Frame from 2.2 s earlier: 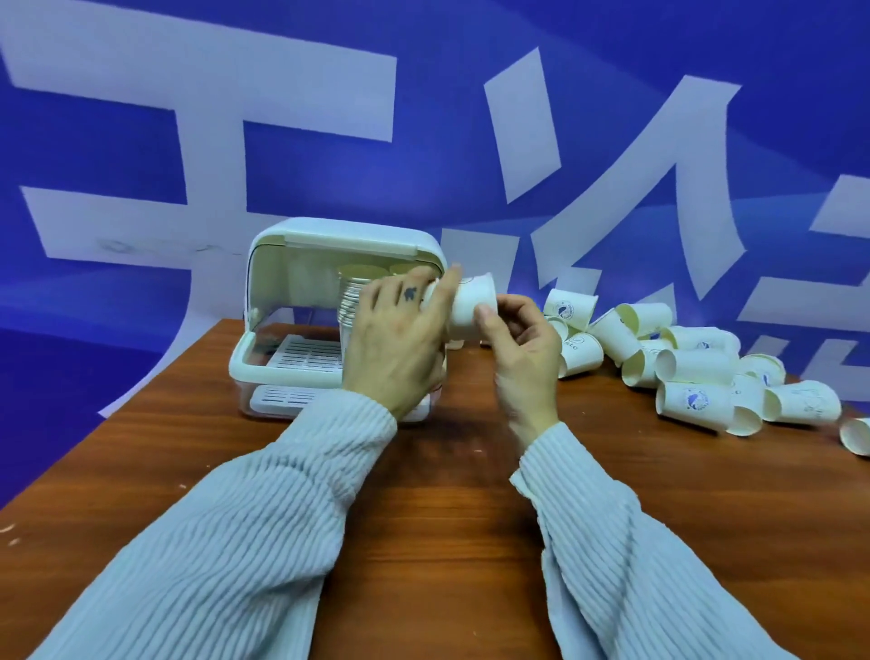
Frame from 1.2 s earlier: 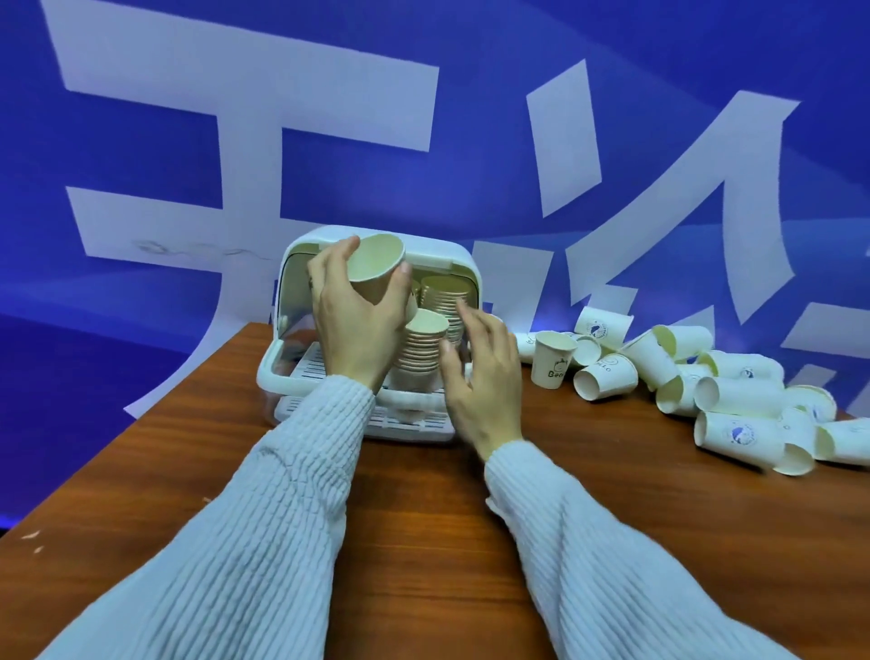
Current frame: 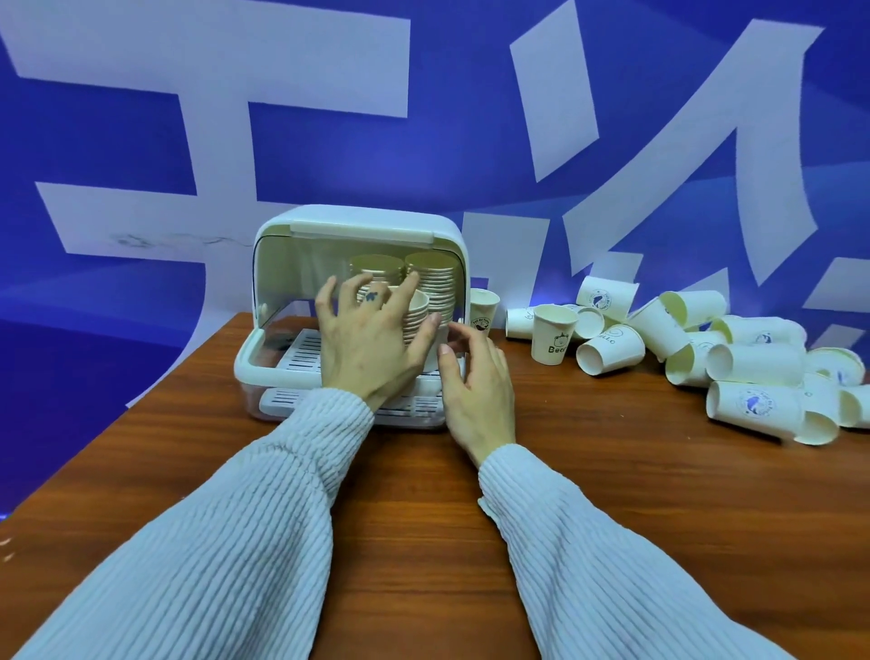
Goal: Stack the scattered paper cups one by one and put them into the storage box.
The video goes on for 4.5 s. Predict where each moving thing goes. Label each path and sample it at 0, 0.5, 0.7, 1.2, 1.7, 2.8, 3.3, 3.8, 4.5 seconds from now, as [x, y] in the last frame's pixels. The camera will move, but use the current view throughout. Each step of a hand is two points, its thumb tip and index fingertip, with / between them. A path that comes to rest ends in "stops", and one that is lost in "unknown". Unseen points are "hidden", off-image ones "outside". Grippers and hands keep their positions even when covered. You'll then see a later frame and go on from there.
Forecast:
paper cup with round blue logo: [481, 309] [481, 309] [475, 304] [501, 338] [507, 367] hidden [318, 227] [406, 298] [398, 296]
paper cup with deer print: [552, 333] [552, 333] [552, 333] [552, 333] [555, 330] hidden [394, 302] hidden hidden
paper cup with smiley print: [612, 351] [612, 351] [612, 351] [612, 351] [612, 351] [612, 351] [612, 351] [612, 351] [589, 353]
left hand: [430, 311]/[408, 273] [436, 337]/[409, 273] [435, 340]/[410, 277] [492, 391]/[489, 328] [492, 399]/[483, 316] unknown
right hand: [446, 345]/[449, 324] [481, 331]/[482, 311] [473, 325]/[487, 290] [524, 342]/[521, 334] [559, 330]/[550, 326] unknown

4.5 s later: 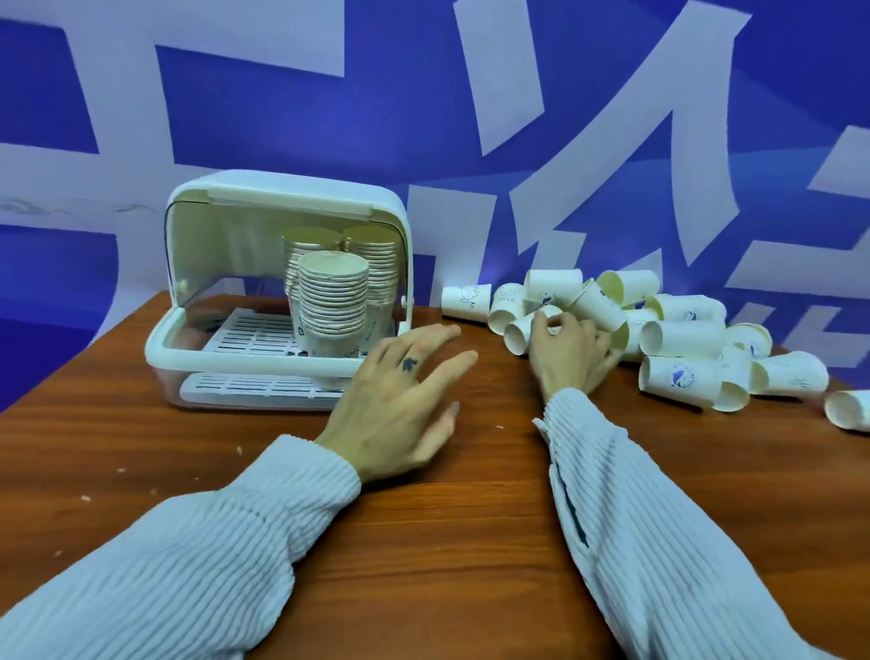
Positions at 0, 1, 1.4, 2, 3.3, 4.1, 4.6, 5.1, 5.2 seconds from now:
paper cup with smiley print: [533, 331] [478, 328] [448, 331] [459, 379] [193, 208] [242, 200] [331, 267] hidden hidden
paper cup with round blue logo: [680, 380] [677, 439] [638, 477] [638, 477] [318, 235] [318, 267] hidden hidden hidden
stack of nested paper cups: [333, 308] [333, 308] [333, 308] [333, 308] [333, 308] [333, 308] [333, 303] [240, 280] [244, 277]
left hand: [452, 400]/[463, 350] [450, 410]/[462, 363] [448, 411]/[463, 364] [445, 417]/[460, 335] [239, 215]/[139, 172] [289, 210]/[214, 167] [348, 275]/[323, 242] [264, 276]/[218, 229] [269, 273]/[222, 233]
right hand: [545, 317]/[552, 322] [491, 340]/[507, 336] [461, 339]/[480, 301] [451, 381]/[461, 336] [377, 221]/[364, 222] [356, 268]/[329, 276] [378, 246]/[344, 274] [353, 267]/[356, 257] [347, 273]/[351, 260]

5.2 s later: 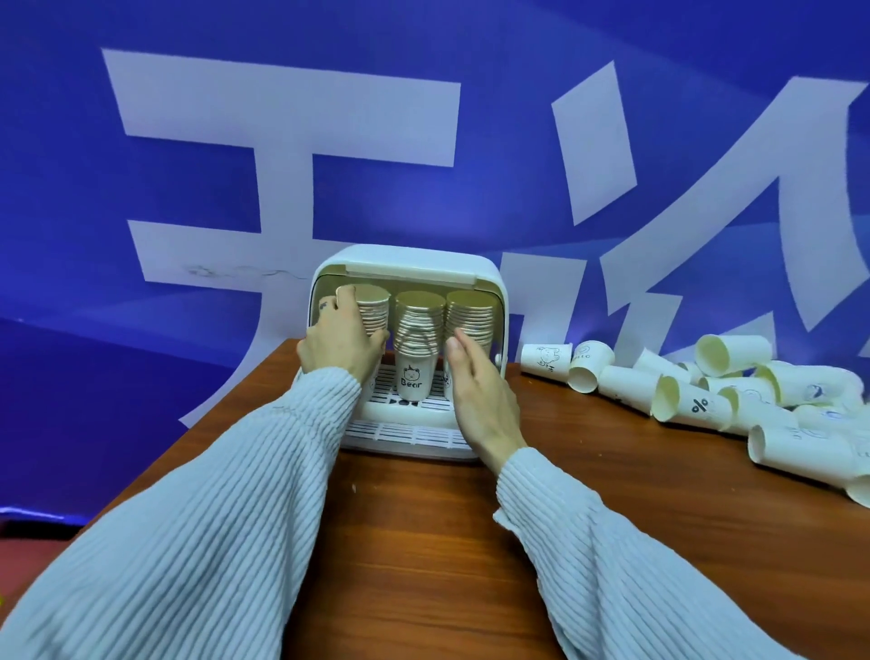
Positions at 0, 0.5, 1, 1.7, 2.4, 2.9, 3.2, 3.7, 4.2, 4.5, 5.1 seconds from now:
paper cup with percent sign: [691, 404] [691, 404] [691, 404] [695, 402] [590, 440] [589, 435] [462, 365] [390, 356] [443, 380] [443, 388] [443, 388]
white paper cup: [627, 386] [627, 386] [627, 386] [627, 386] [628, 385] [649, 380] [544, 353] [442, 397] [440, 406] stops
paper cup with hello smiley: [589, 367] [589, 367] [589, 367] [589, 367] [589, 367] [589, 367] [589, 367] [589, 367] [589, 367] [617, 372] [581, 407]
left hand: [384, 330]/[350, 297] [384, 322]/[350, 276] [518, 391]/[529, 373] [591, 462]/[590, 423] [600, 471]/[575, 378] [610, 459]/[571, 370] [483, 359]/[419, 317] [417, 365]/[345, 317] [473, 374]/[439, 366] [489, 383]/[460, 354] [555, 458]/[551, 410]
right hand: [457, 337]/[456, 323] [446, 338]/[441, 333] [516, 386]/[504, 384] [661, 422]/[680, 413] [638, 394]/[623, 396] [663, 397]/[657, 387] [573, 370]/[577, 354] [443, 385]/[429, 381] [525, 393]/[512, 394] [590, 377]/[584, 368] [611, 360]/[618, 356]

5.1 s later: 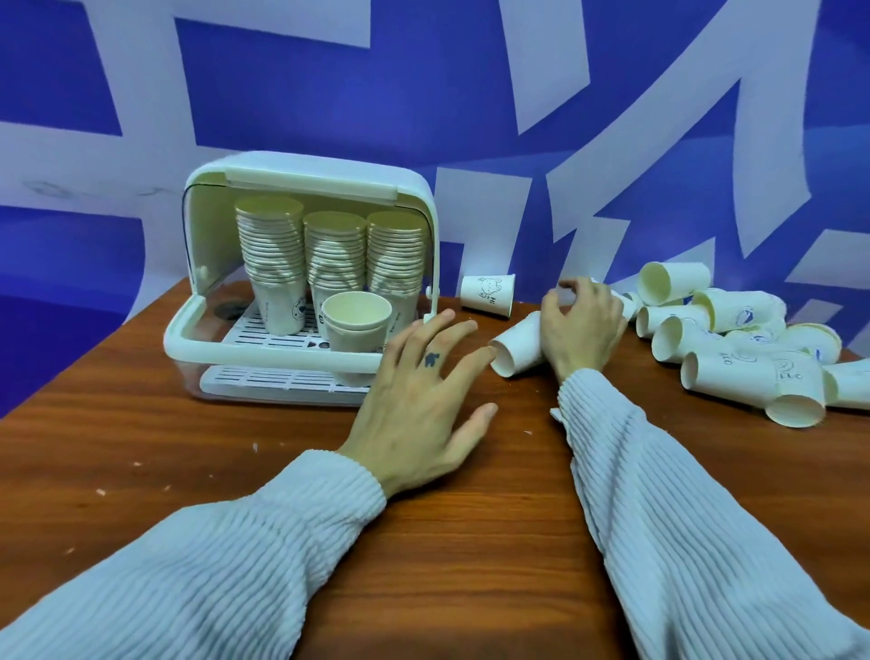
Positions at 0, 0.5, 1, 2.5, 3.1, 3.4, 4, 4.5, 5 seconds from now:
paper cup with hello smiley: [521, 343] [487, 366] [465, 363] [241, 274] [357, 316] [361, 318] [370, 322] stops
paper cup with line drawing: [487, 294] [487, 294] [487, 291] [350, 321] hidden hidden hidden hidden hidden
white printed paper cup: [729, 377] [729, 377] [729, 377] [729, 377] [729, 377] [729, 377] [741, 378] [689, 383] [656, 449]
left hand: [486, 400]/[484, 347] [488, 408]/[474, 333] [476, 401]/[476, 328] [298, 304]/[196, 224] [381, 303]/[349, 287] [440, 338]/[412, 293] [718, 478]/[692, 415] [684, 469]/[672, 375] [682, 476]/[674, 389]
right hand: [553, 291]/[561, 287] [514, 321]/[510, 351] [498, 301]/[493, 300] [361, 334]/[339, 322] [452, 317]/[443, 306] [482, 331]/[476, 317] [773, 390]/[779, 353] [732, 383]/[738, 362] [774, 388]/[803, 371]

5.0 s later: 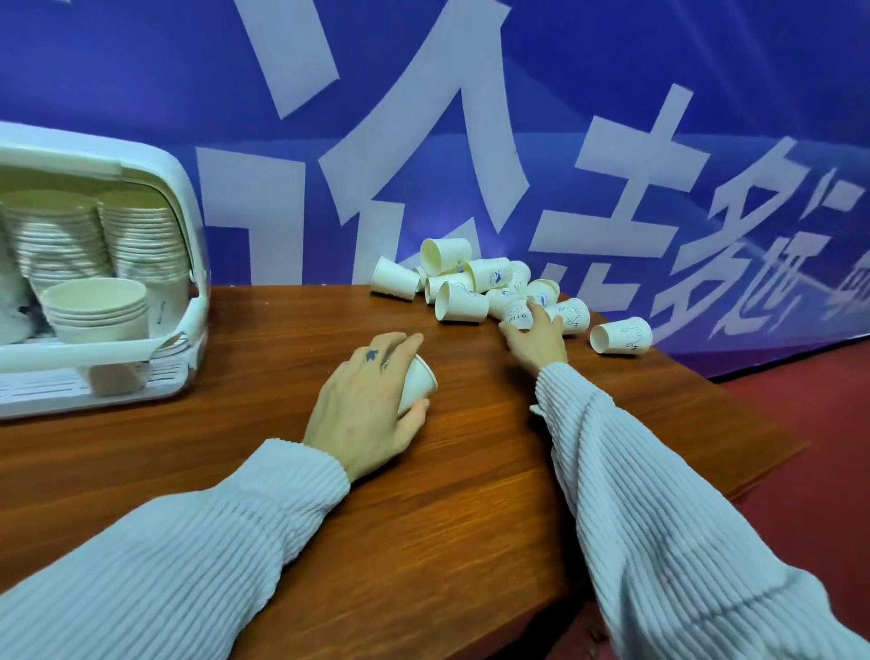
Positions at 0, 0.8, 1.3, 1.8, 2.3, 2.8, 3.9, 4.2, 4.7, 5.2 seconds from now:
white printed paper cup: [412, 382] [406, 376] [319, 311] outside outside [108, 266] [109, 295] stops
paper cup with hello smiley: [518, 320] [493, 338] [408, 305] [100, 227] [67, 308] hidden hidden hidden hidden hidden
white paper cup with dark print: [396, 279] [396, 279] [396, 279] [396, 279] [396, 279] [396, 279] [396, 279] [399, 275] [393, 286] [354, 284]
paper cup with blue logo: [462, 303] [462, 303] [462, 303] [462, 303] [462, 303] [462, 303] [462, 303] [456, 298] [461, 301] [424, 301]
left hand: [427, 397]/[415, 331] [423, 387]/[408, 322] [352, 309]/[292, 259] outside outside [136, 263]/[98, 227] [423, 311]/[405, 293] [398, 284]/[385, 266] [392, 289]/[391, 285] [334, 289]/[346, 272]
right hand: [503, 324]/[523, 311] [487, 341]/[499, 300] [429, 282]/[423, 281] [145, 205]/[136, 197] [78, 308]/[64, 300] [202, 290]/[191, 295] [463, 316]/[451, 286] [457, 313]/[445, 301] [471, 296]/[467, 289] [458, 294]/[447, 280]

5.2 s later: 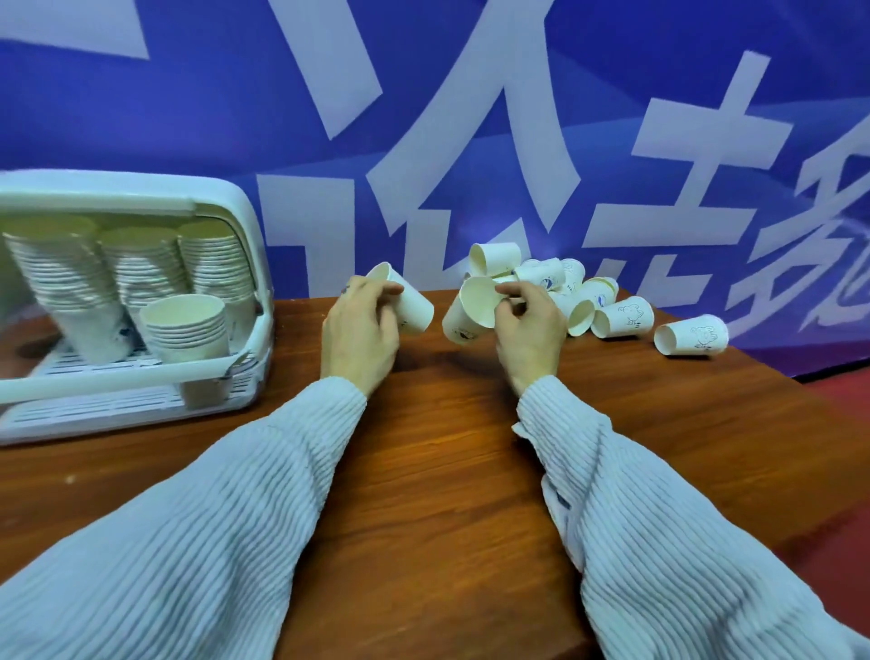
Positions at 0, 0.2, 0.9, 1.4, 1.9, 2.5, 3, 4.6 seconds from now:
white paper cup with dark print: [402, 298] [332, 250] [48, 249] [191, 275] [135, 242] [141, 304] [149, 313] hidden
paper cup with blue logo: [472, 310] [416, 262] [169, 320] hidden hidden hidden hidden hidden
paper cup with line drawing: [692, 336] [692, 336] [692, 336] [692, 336] [692, 336] [692, 336] [692, 336] [626, 356]
left hand: [384, 304]/[394, 286] [302, 262]/[312, 217] [0, 267]/[9, 209] [200, 295]/[193, 303] [184, 252]/[136, 274] [191, 280]/[168, 306] [318, 293]/[289, 308] [619, 398]/[596, 342]
right hand: [506, 303]/[495, 289] [457, 263]/[458, 241] [204, 292]/[202, 304] [300, 283]/[296, 285] [305, 292]/[303, 287] [291, 309]/[286, 301] [363, 326]/[358, 321] [667, 335]/[664, 327]

